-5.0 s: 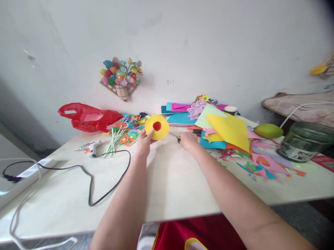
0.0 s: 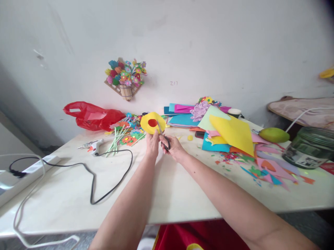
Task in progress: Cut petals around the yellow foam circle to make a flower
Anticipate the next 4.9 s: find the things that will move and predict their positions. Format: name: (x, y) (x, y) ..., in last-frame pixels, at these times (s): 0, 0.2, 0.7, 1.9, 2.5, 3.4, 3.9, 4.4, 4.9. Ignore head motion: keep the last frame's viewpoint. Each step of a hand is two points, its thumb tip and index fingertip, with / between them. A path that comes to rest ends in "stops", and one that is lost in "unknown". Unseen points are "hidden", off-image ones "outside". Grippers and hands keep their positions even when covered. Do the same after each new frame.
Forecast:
yellow foam circle with red center: (152, 124) (152, 124) (151, 126) (151, 128) (152, 130) (158, 127) stops
black-handled scissors: (163, 136) (163, 137) (164, 138) (165, 137) (166, 137) (172, 133) stops
right hand: (160, 135)/(161, 142) (159, 137)/(159, 142) (162, 136)/(161, 142) (165, 134)/(160, 141) (168, 134)/(163, 141) (171, 141)/(173, 132) (174, 140)/(174, 133) (174, 140)/(175, 133) (174, 140)/(175, 136)

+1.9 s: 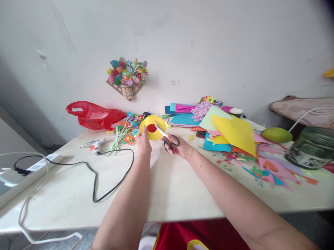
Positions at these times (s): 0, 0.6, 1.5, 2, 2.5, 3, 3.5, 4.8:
yellow foam circle with red center: (152, 128) (154, 129) (159, 126) (161, 127) (161, 126) (161, 125) (159, 123) (158, 124)
black-handled scissors: (166, 137) (168, 136) (173, 132) stops
left hand: (145, 126)/(147, 126) (146, 126)/(148, 127) (151, 120)/(153, 126) (152, 121)/(155, 126) unknown
right hand: (167, 133)/(162, 141) (170, 133)/(164, 140) (173, 140)/(174, 131) (175, 139)/(176, 132) (175, 139)/(176, 133) (175, 140)/(177, 136) stops

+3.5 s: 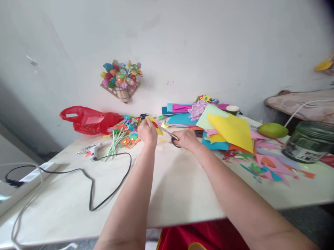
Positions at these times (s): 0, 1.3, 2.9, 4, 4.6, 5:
left hand: (147, 118)/(152, 124) (145, 121)/(150, 125) (156, 130)/(146, 115) (157, 135)/(149, 123) (155, 134)/(145, 120) (154, 136)/(149, 125)

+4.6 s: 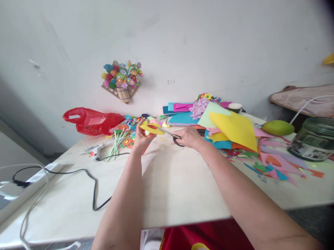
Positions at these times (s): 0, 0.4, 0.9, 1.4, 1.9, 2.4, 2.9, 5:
yellow foam circle with red center: (152, 128) (152, 129) (153, 130) (152, 129) (153, 129) (153, 130) (154, 130) (168, 135)
black-handled scissors: (172, 135) (172, 135) (172, 135) (172, 135) (173, 134) (172, 135) (174, 133) (180, 119)
left hand: (156, 134)/(146, 120) (156, 135)/(150, 124) stops
right hand: (176, 139)/(176, 139) (177, 139)/(177, 139) (176, 139)/(177, 139) (175, 139)/(175, 139) (178, 138)/(177, 138) (176, 139)/(175, 139) (171, 138)/(174, 140) (174, 126)/(177, 119)

